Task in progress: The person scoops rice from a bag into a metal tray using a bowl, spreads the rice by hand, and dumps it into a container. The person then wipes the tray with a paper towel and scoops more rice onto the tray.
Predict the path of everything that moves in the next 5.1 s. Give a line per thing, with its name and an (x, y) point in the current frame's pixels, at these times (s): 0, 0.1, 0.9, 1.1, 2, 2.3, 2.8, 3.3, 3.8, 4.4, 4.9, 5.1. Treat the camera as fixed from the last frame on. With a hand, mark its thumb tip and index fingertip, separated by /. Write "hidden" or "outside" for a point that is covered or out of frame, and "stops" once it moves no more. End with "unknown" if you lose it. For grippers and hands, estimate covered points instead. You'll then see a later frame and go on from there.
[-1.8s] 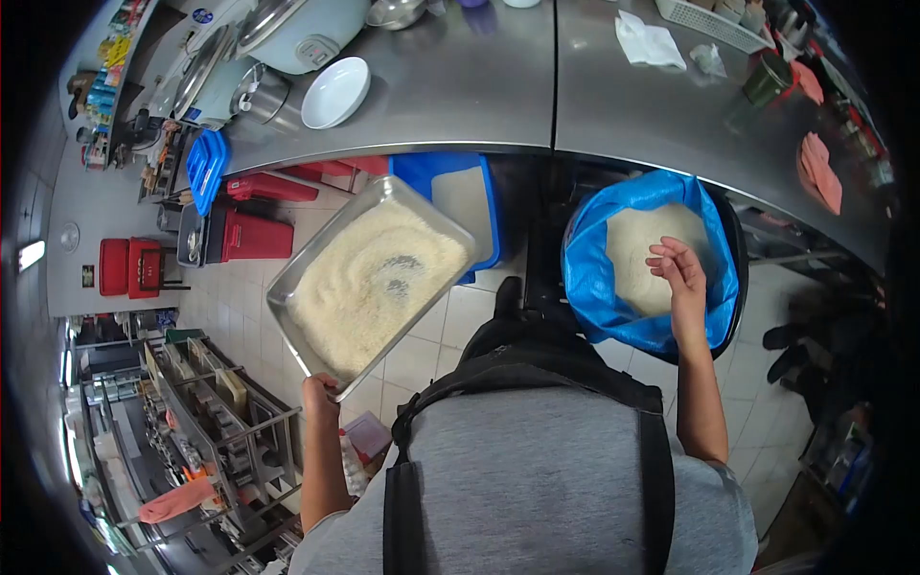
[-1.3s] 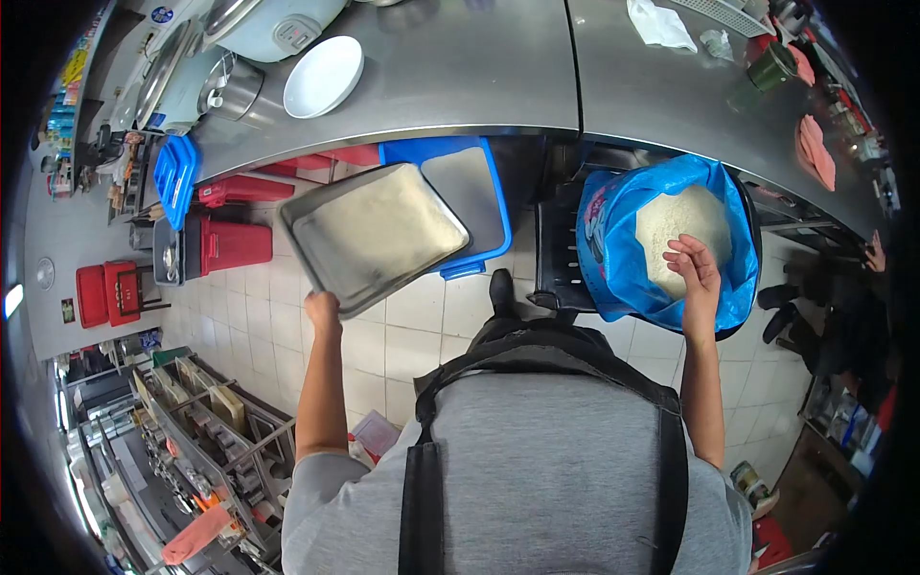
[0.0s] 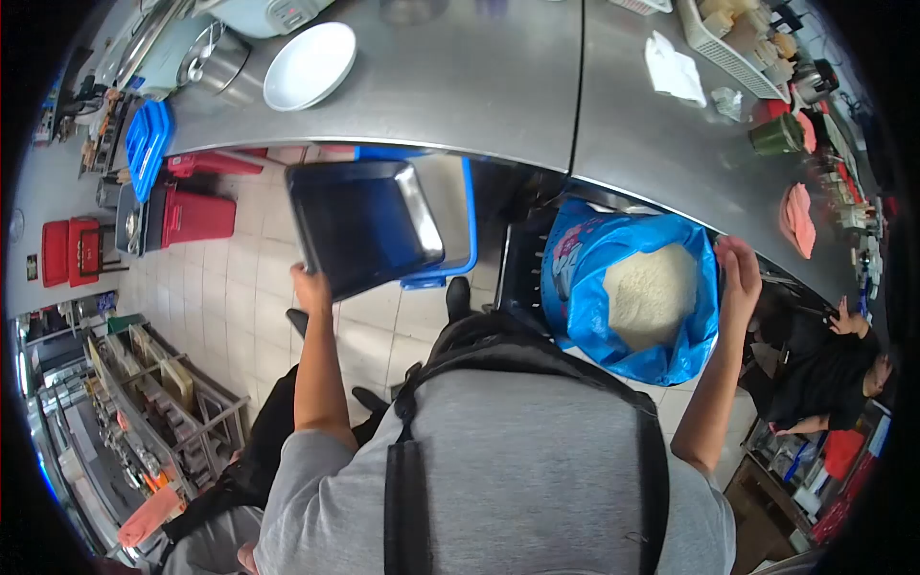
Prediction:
rectangular metal tray: (362, 227) (354, 232) (391, 212) (447, 157) (457, 111) (470, 108) (368, 111) (290, 219) (185, 227) (131, 136) hidden hidden
white paper towel: (674, 70) (674, 70) (642, 85) (687, 128) (342, 266) (257, 285) (536, 195) (105, 236) (124, 264) (235, 223) (237, 203) (180, 220)
left hand: (315, 269)/(298, 263) (316, 277)/(300, 275) (325, 370)/(307, 350) (363, 282)/(352, 255) (318, 262)/(323, 249) (231, 290)/(239, 274) (570, 289)/(566, 234) (98, 244)/(90, 224) (104, 264)/(110, 241) (209, 235)/(224, 212) (237, 257)/(210, 213) (181, 264)/(130, 215)
right hand: (732, 252)/(728, 240) (725, 210)/(721, 199) (639, 105)/(644, 88) (684, 141)/(689, 124) (525, 224)/(505, 178) (593, 190)/(594, 183) (558, 202)/(584, 217) (468, 371)/(518, 341) (339, 416)/(408, 351) (234, 329)/(252, 220) (242, 211)/(225, 134) (258, 187)/(245, 111)

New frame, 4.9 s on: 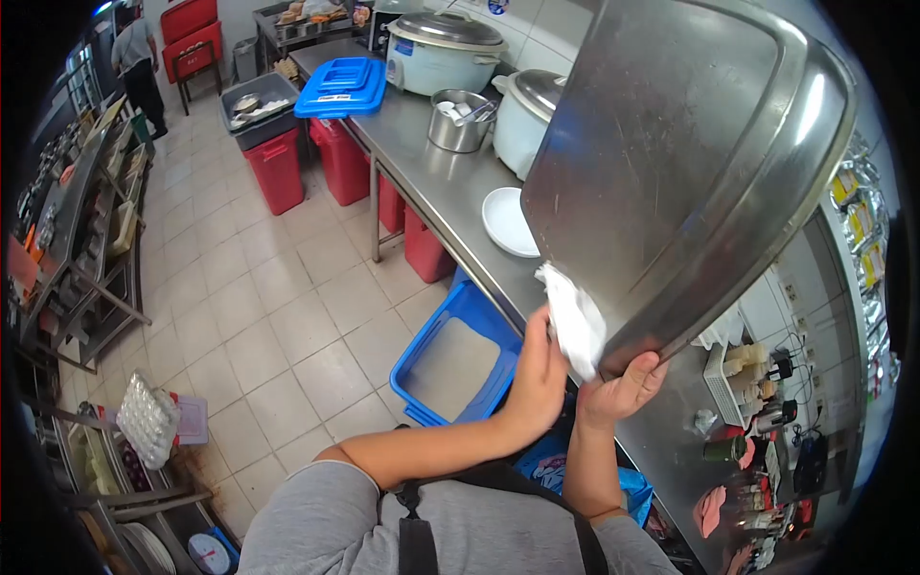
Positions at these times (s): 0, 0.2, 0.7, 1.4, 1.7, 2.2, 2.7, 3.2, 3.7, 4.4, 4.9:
rectangular metal tray: (678, 180) (686, 189) (680, 211) (646, 234) (618, 249) (629, 262) (639, 260) (665, 232) (673, 253) (650, 246) (618, 260)
white paper towel: (574, 319) (603, 314) (564, 237) (561, 129) (659, 170) (588, 104) (580, 108) (700, 350) (648, 263) (719, 119) (724, 190)
left hand: (559, 345)/(554, 301) (594, 333)/(589, 268) (616, 310)/(610, 237) (570, 166)/(590, 107) (674, 245)/(733, 218) (602, 129)/(634, 83) (573, 162)/(603, 119) (669, 391)/(700, 401) (626, 261)/(633, 222) (722, 176)/(745, 108) (736, 278)/(743, 240)
right hand: (651, 360)/(655, 324) (663, 361)/(665, 328) (683, 411)/(685, 368) (677, 438)/(671, 394) (678, 432)/(666, 393) (689, 445)/(677, 407) (701, 440)/(689, 405) (730, 405)/(721, 373) (735, 415)/(729, 386) (706, 437)/(702, 387) (704, 451)/(674, 401)

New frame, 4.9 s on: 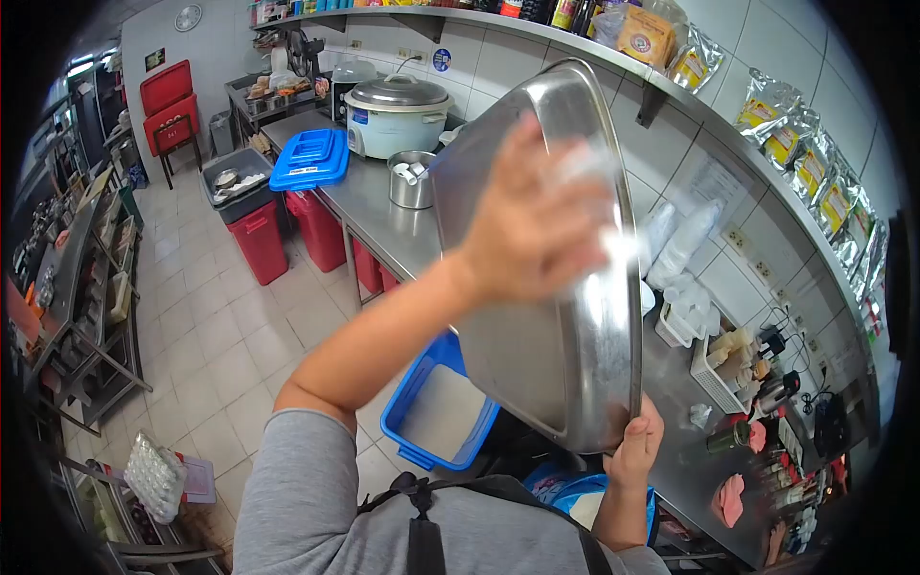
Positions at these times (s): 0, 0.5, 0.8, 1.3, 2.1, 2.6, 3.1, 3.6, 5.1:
rectangular metal tray: (539, 273) (582, 266) (585, 279) (575, 310) (570, 391) (589, 380) stops
white paper towel: (586, 184) (477, 133) (477, 220) (490, 376) (491, 368) (550, 444) (680, 442) stops
wide shallow white bowl: (459, 257) (459, 257) (459, 257) (459, 257) (459, 257) (459, 257) (459, 257) (459, 257) (636, 529)
left hand: (600, 251)/(598, 218) (464, 104)/(479, 129) (472, 193)/(497, 201) (498, 364)/(512, 368) (519, 364)/(530, 360) (566, 442)/(577, 445) (564, 418)/(570, 428) (436, 240)/(431, 239) (628, 506)/(655, 504)
right hand: (641, 421)/(610, 384) (691, 450)/(660, 404) (662, 461)/(639, 416) (608, 429)/(589, 428) (584, 466)/(592, 466) (587, 465)/(597, 440) (689, 457)/(704, 455) (638, 454)/(640, 452) (598, 574)/(626, 548)

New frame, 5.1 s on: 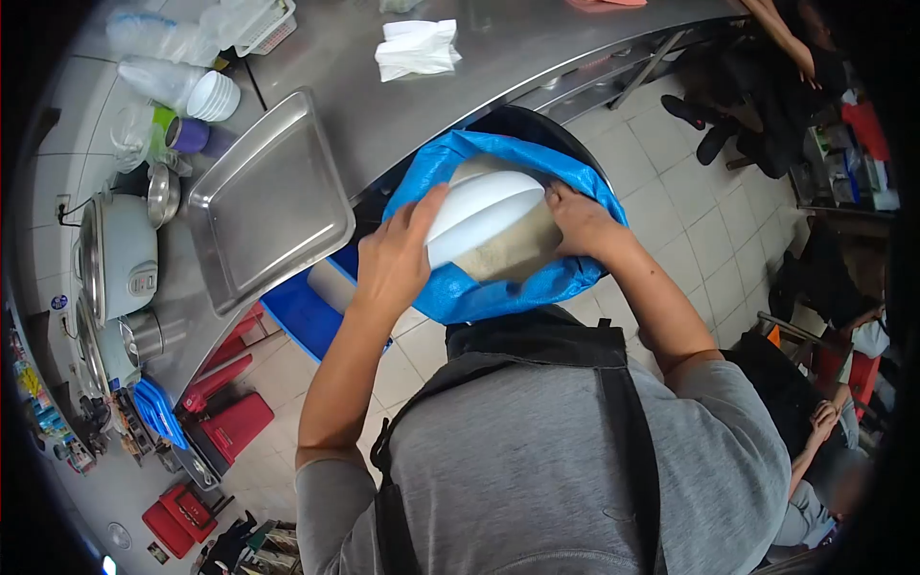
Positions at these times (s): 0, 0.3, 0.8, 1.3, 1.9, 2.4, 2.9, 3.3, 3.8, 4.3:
wide shallow white bowl: (482, 216) (483, 178) (482, 225) (477, 230) (477, 223) (483, 224) (480, 242) (316, 238) (225, 232) (188, 224)
left hand: (415, 231)/(432, 184) (430, 205)/(461, 169) (447, 240)/(433, 214) (426, 234)/(428, 229) (426, 233)/(432, 227) (430, 232)/(435, 227) (417, 243)/(431, 236) (254, 264)/(282, 246) (185, 251)/(196, 250) (156, 243)/(147, 222)
right hand: (564, 255)/(547, 189) (521, 195)/(521, 171) (507, 207)/(527, 178) (534, 191)/(529, 178) (531, 247)/(547, 201) (592, 282)/(588, 284) (620, 203)/(609, 188) (579, 201)/(570, 187) (534, 227)/(519, 209) (497, 226)/(485, 212)

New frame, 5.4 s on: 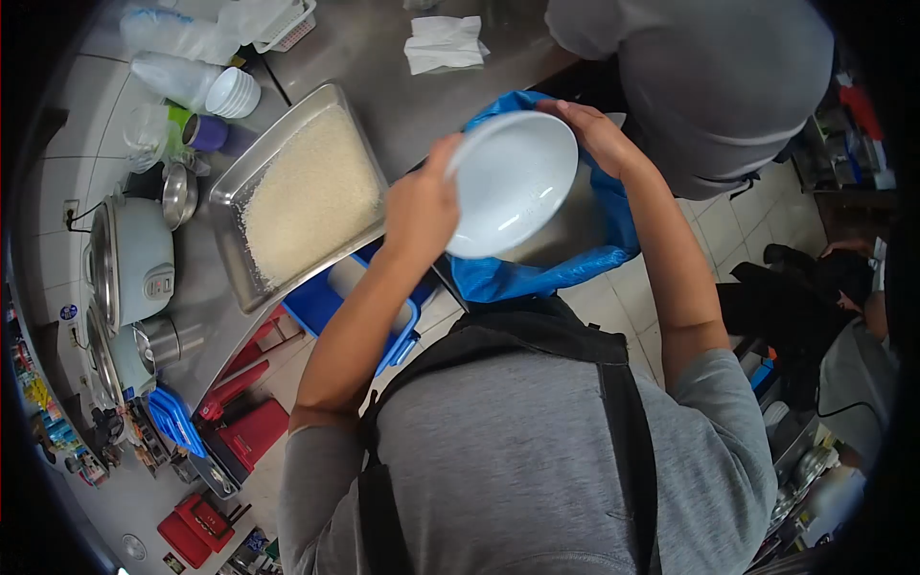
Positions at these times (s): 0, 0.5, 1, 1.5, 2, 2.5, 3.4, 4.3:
wide shallow white bowl: (510, 184) (554, 203) (482, 186) (353, 185) (205, 203) (191, 243) (146, 268) (134, 276)
left hand: (451, 174)/(451, 145) (512, 205)/(518, 177) (424, 196)/(420, 178) (309, 219)/(303, 208) (184, 240)/(163, 211) (167, 267)/(152, 253) (148, 282)/(137, 274) (147, 279)/(131, 272)
right hand: (558, 100)/(540, 105) (596, 296)/(589, 270) (613, 281)/(607, 275) (615, 279)/(604, 257) (601, 268)/(585, 250) (553, 241)/(548, 233) (227, 277)/(201, 237) (234, 278)/(203, 252)

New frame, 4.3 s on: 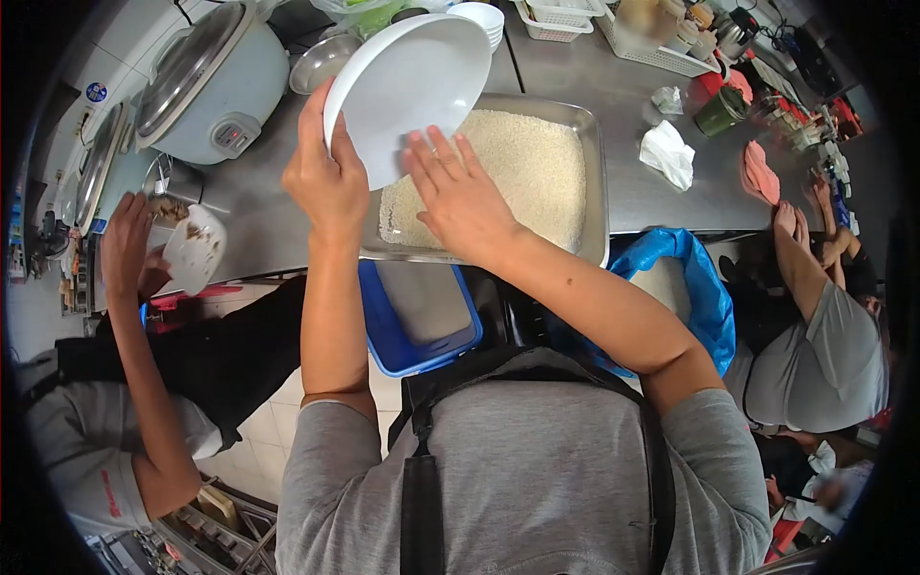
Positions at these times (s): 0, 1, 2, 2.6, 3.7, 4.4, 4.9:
wide shallow white bowl: (407, 98) (458, 96) (606, 80) (590, 73) stops
left hand: (336, 114)/(330, 84) (376, 104)/(365, 84) (574, 66)/(564, 68) (508, 144)/(513, 125) (470, 149)/(455, 123) (523, 203)/(535, 178) (435, 230)/(421, 176)
right hand: (423, 211)/(414, 153) (493, 258)/(459, 212) (638, 288)/(639, 271) (623, 200)/(628, 189) (604, 209)/(600, 167) stops

